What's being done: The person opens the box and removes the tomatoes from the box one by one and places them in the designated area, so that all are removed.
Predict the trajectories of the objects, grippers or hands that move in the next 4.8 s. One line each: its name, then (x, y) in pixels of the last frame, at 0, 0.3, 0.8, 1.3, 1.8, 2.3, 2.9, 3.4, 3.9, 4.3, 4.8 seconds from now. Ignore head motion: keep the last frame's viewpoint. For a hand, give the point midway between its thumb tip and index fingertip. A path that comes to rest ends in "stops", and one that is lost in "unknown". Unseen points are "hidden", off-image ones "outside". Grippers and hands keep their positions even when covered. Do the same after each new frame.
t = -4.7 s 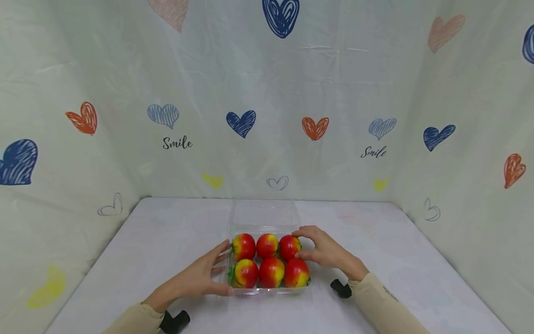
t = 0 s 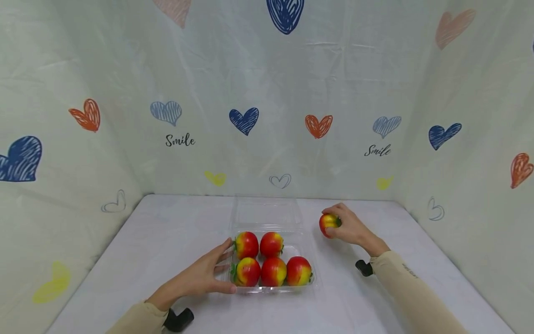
red and yellow tomato: (300, 271) (300, 271) (300, 271) (300, 271) (300, 271) (300, 271) (300, 271) (300, 271) (300, 270) (301, 258) (302, 241)
right hand: (325, 223) (323, 225) (321, 227) (317, 226) (316, 222) (309, 228) (296, 253) (294, 269) (294, 270) (299, 256) (301, 242)

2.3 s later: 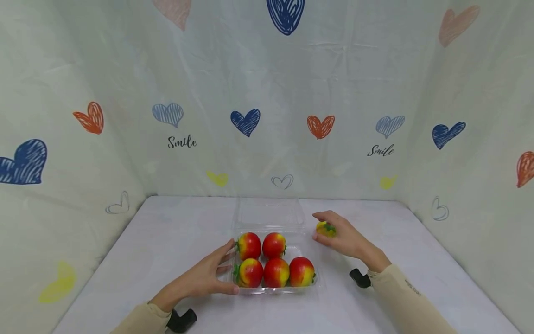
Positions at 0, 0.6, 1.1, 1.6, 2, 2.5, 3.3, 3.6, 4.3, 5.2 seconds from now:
red and yellow tomato: (302, 272) (302, 272) (302, 272) (302, 271) (304, 259) (305, 242) (317, 229) (325, 226) (340, 223) (351, 223)
right hand: (311, 229) (298, 254) (297, 270) (297, 271) (301, 257) (303, 242) (312, 229) (320, 226) (333, 221) (344, 223)

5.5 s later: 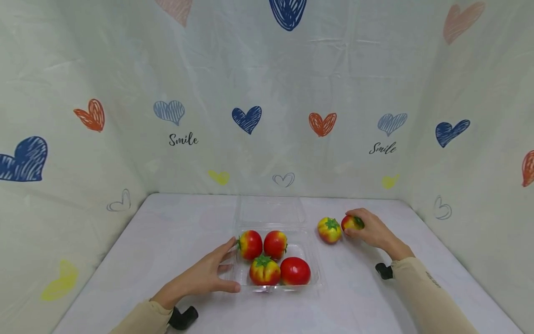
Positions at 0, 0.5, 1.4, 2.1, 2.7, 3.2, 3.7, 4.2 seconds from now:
right hand: (346, 224) (344, 226) (341, 225) (322, 232) (301, 248) (286, 250) (275, 244) (272, 246)

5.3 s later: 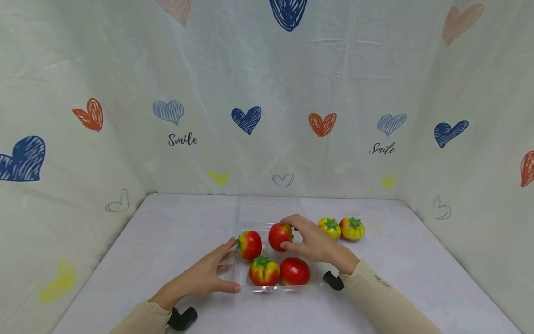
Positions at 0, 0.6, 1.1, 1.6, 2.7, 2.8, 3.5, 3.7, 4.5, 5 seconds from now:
red and yellow tomato: (281, 237) (300, 225) (325, 219) (344, 214) (375, 219) (376, 220) (376, 225) (376, 228) (376, 230) (377, 232)
right hand: (277, 238) (297, 227) (322, 218) (342, 215) (372, 216) (371, 217) (370, 224) stops

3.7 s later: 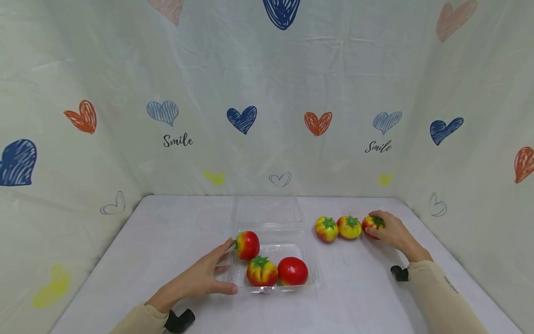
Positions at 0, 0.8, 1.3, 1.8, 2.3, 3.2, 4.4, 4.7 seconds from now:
right hand: (367, 224) (366, 226) (365, 224) (359, 219) (340, 220) (289, 234) (241, 241) (240, 245)

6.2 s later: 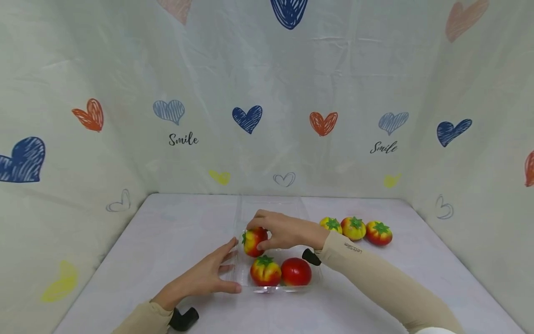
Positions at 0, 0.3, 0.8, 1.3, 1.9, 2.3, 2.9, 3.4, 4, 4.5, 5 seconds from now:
red and yellow tomato: (255, 242) (262, 235) (281, 233) (308, 231) (335, 237) (337, 241) (334, 250) (334, 251) (335, 253) stops
right hand: (249, 244) (258, 237) (280, 234) (312, 235) (340, 241) (341, 246) (338, 255) (340, 257) (343, 257) (334, 242) (308, 242)

